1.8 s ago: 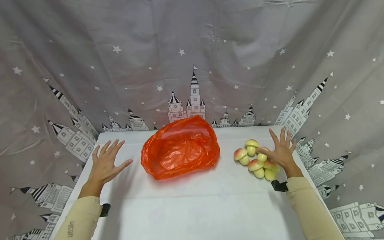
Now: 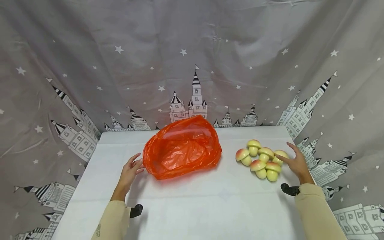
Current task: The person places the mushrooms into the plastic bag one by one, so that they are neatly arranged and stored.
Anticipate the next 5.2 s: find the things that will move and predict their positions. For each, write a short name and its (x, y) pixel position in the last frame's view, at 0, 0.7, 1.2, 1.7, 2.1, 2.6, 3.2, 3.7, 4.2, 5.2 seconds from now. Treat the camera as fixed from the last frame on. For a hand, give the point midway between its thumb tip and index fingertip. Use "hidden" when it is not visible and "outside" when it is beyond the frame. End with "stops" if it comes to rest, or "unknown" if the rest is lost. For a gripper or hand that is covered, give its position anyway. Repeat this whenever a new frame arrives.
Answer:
yellow toy mushroom: (280, 157) (280, 157) (280, 157) (279, 157) (279, 157) (282, 156) (284, 151) (277, 146) (267, 141) (249, 135)
right hand: (275, 148) (275, 151) (275, 153) (274, 153) (274, 153) (277, 153) (278, 147) (272, 143) (261, 137) (243, 132)

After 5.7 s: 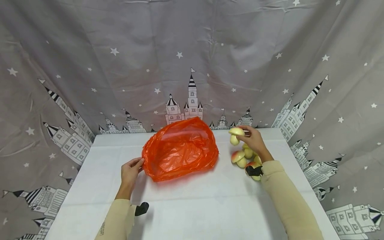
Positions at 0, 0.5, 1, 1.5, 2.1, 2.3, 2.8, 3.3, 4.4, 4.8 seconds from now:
yellow toy mushroom: (236, 135) (227, 132) (216, 130) (206, 130) (194, 133) (191, 135) (184, 137) (178, 138) (168, 144) (167, 145)
right hand: (230, 131) (222, 129) (212, 127) (200, 127) (188, 130) (185, 131) (178, 133) (173, 135) (162, 141) (161, 141)

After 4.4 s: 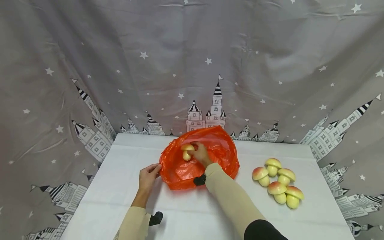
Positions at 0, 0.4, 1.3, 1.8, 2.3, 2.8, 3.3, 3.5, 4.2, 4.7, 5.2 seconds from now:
right hand: (181, 147) (180, 147) (181, 146) (188, 147) (198, 147) (210, 148) (222, 150) (226, 152) (246, 156) (264, 156) (282, 158)

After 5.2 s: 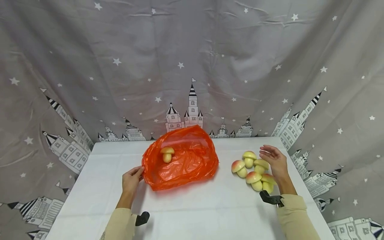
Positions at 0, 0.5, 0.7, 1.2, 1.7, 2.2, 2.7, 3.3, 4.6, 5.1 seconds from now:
yellow toy mushroom: (261, 166) (261, 166) (261, 166) (261, 166) (261, 166) (261, 166) (260, 165) (260, 165) (260, 162) (255, 159)
right hand: (254, 149) (260, 153) (260, 155) (259, 160) (257, 161) (255, 162) (254, 164) (255, 162) (255, 156) (250, 154)

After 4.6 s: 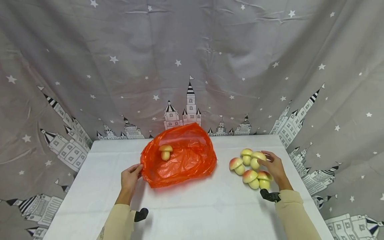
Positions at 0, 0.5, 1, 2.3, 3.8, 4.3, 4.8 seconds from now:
yellow toy mushroom: (257, 159) (252, 157) (246, 156) (226, 150) (198, 148) (189, 148) (186, 149)
right hand: (252, 154) (247, 152) (240, 151) (221, 147) (193, 145) (184, 144) (181, 145)

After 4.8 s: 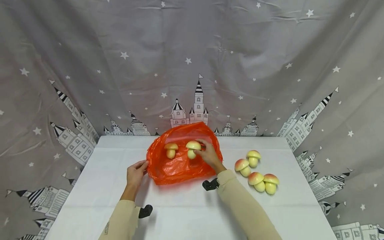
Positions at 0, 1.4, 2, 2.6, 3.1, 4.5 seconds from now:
yellow toy mushroom: (193, 149) (186, 148) stops
right hand: (187, 144) (180, 143) (178, 144) (178, 144) (178, 142) (182, 143)

